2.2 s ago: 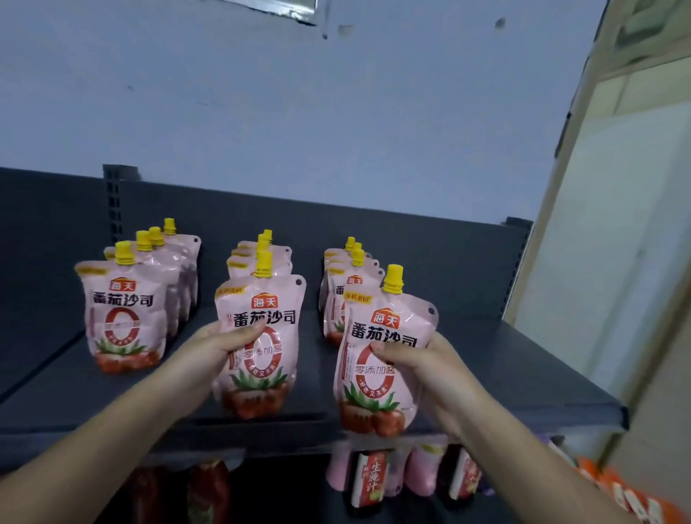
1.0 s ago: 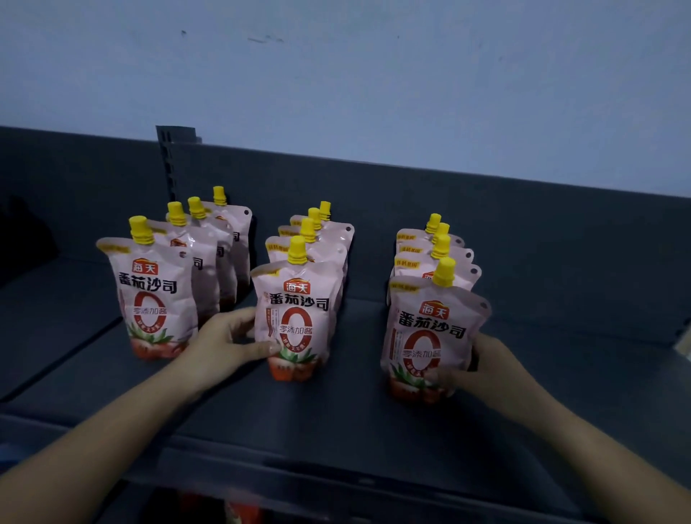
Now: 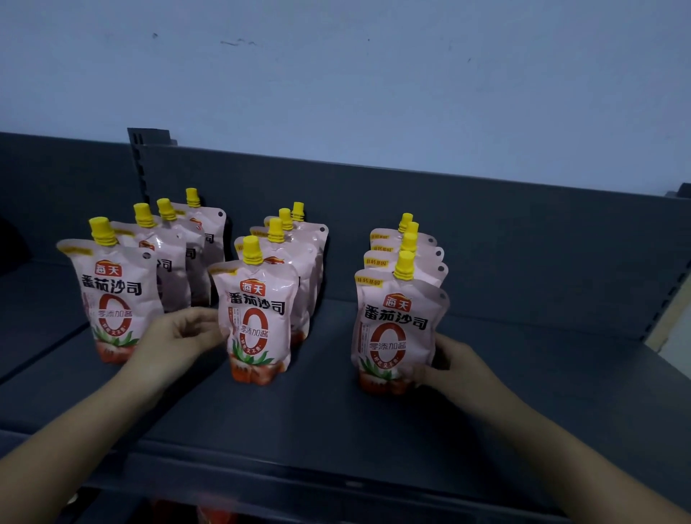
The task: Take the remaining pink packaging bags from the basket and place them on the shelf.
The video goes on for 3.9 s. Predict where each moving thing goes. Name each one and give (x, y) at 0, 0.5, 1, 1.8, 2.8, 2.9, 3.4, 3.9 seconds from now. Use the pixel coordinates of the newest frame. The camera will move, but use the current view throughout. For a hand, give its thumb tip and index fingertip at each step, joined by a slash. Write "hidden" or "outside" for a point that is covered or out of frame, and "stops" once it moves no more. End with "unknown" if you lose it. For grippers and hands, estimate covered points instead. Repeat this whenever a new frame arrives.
pink ketchup pouch with yellow cap: (394, 330) (389, 309) (398, 312) (383, 305) (408, 331) (409, 331) (414, 335) (359, 392)
left hand: (229, 333)/(236, 322) (396, 402)/(359, 287) (385, 386)/(374, 292) (389, 370)/(346, 273) (384, 373)/(380, 330) (385, 376)/(386, 327) (393, 379)/(369, 338) outside
right hand: (398, 365)/(396, 338) (421, 320)/(404, 310) (405, 388)/(411, 308) (411, 395)/(408, 320) (414, 358)/(411, 333) (416, 357)/(408, 337) (424, 360)/(419, 340) (49, 518)/outside

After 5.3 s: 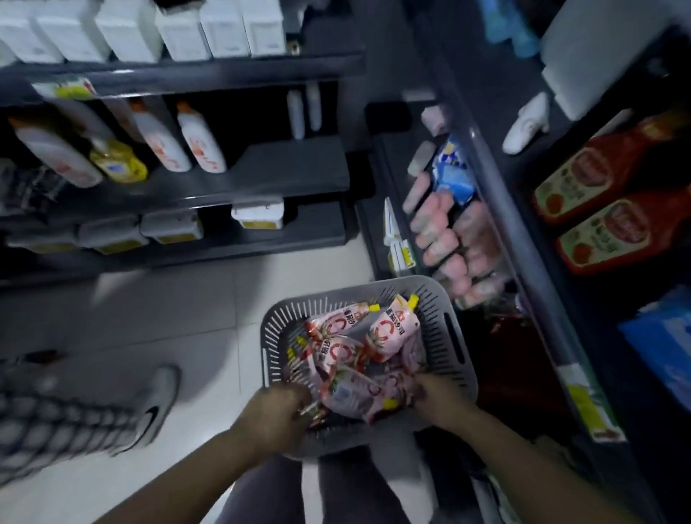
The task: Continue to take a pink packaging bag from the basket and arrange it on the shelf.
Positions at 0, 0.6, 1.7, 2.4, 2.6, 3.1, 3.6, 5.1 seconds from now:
pink ketchup pouch with yellow cap: (352, 393) (352, 393) (331, 370) (373, 344) (382, 323) (481, 453) hidden hidden
pink ketchup pouch with yellow cap: (391, 328) (391, 328) (400, 336) (448, 332) (488, 338) outside hidden hidden
left hand: (315, 414)/(312, 405) (339, 401)/(355, 369) (349, 354)/(352, 370) (376, 288)/(388, 302) (384, 264)/(405, 288) (527, 479)/(551, 451) unknown
right hand: (409, 396)/(412, 396) (386, 348)/(384, 360) (402, 348)/(402, 338) (450, 314)/(426, 308) (496, 322)/(460, 304) outside unknown

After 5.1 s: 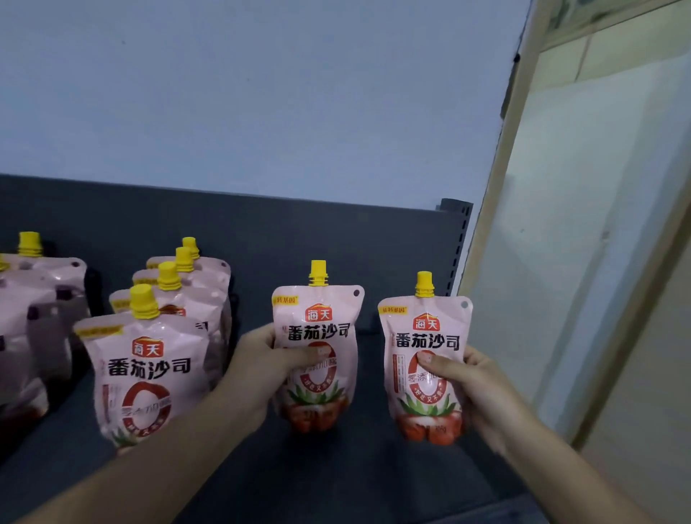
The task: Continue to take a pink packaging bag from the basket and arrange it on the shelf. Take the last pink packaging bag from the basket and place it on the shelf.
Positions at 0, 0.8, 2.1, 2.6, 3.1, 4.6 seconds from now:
pink ketchup pouch with yellow cap: (315, 354) (322, 320) (308, 304) (327, 300) hidden hidden
pink ketchup pouch with yellow cap: (425, 365) (403, 312) (396, 302) (413, 297) hidden hidden
left hand: (325, 357)/(322, 334) (329, 346)/(324, 322) (309, 332)/(289, 314) (320, 326)/(308, 303) outside unknown
right hand: (419, 369)/(411, 350) (395, 336)/(390, 317) (399, 324)/(404, 310) (350, 323)/(351, 310) outside unknown

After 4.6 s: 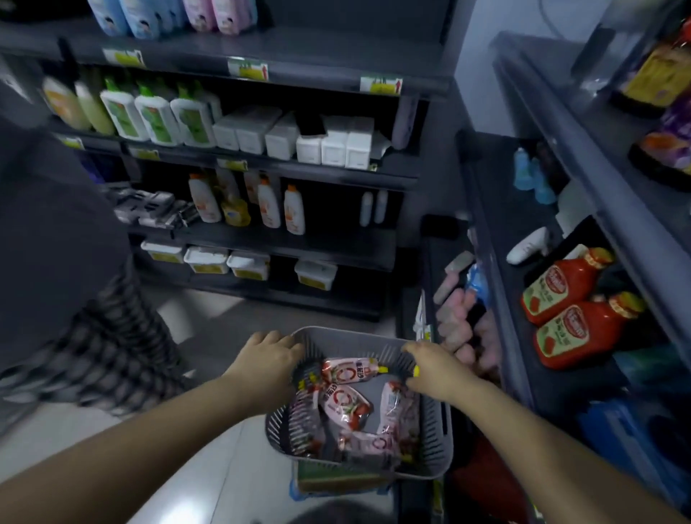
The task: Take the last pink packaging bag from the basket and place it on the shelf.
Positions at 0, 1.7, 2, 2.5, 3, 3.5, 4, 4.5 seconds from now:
pink ketchup pouch with yellow cap: (306, 421) (302, 423) (309, 425) (328, 385) (350, 303) (327, 240) (425, 349) hidden
pink ketchup pouch with yellow cap: (409, 416) (415, 417) (390, 403) (373, 387) (409, 314) (400, 270) (557, 515) hidden
left hand: (304, 374)/(308, 342) (330, 412)/(313, 430) (322, 413)/(323, 420) (340, 371)/(349, 379) (356, 296)/(366, 298) (350, 224)/(356, 232) (444, 368)/(473, 361) unknown
right hand: (406, 381)/(402, 357) (403, 417)/(405, 418) (383, 403)/(382, 389) (368, 370)/(363, 373) (408, 302)/(399, 300) (400, 249)/(393, 254) (576, 478)/(549, 467) unknown

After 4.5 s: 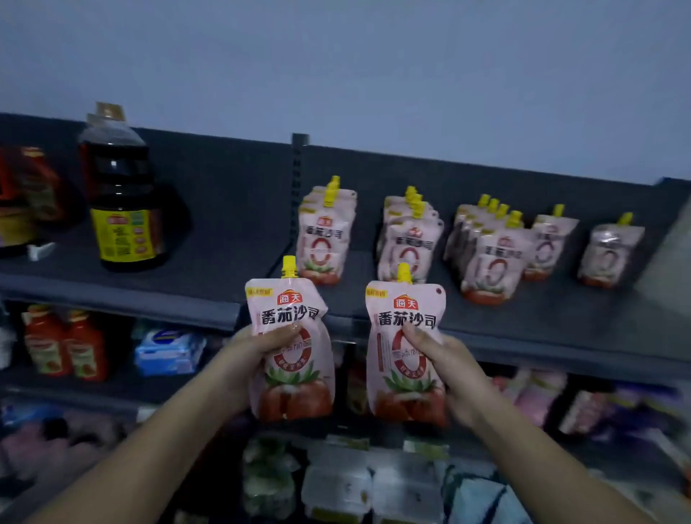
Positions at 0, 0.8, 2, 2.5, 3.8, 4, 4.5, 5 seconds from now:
pink ketchup pouch with yellow cap: (289, 348) (569, 301) (566, 274) (553, 277) (528, 267) stops
pink ketchup pouch with yellow cap: (406, 351) outside (671, 271) (671, 268) (633, 264) stops
left hand: (302, 334)/(306, 325) (622, 292)/(617, 281) (641, 232)/(611, 231) (596, 246)/(612, 234) (561, 288)/(545, 264) (559, 287)/(546, 265) (570, 294)/(533, 265) (587, 306)/(575, 287)
right hand: (403, 330)/(387, 333) outside/(672, 309) (663, 278)/(638, 276) (664, 277)/(635, 274) (626, 283)/(623, 266) (624, 283)/(621, 266) (636, 289)/(646, 277) (617, 310)/(606, 292)

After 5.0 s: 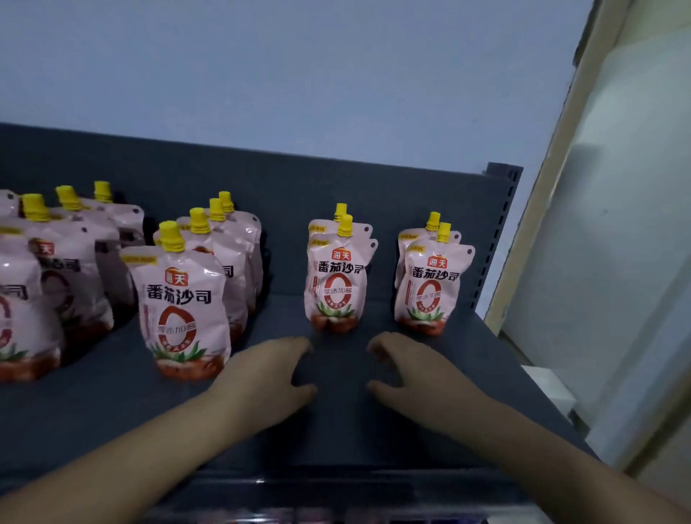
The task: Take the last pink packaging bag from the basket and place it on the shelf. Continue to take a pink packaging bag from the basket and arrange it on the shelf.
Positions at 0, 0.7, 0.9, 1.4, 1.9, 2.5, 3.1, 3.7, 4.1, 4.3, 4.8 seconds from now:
right hand: (362, 377)/(361, 342) outside unknown

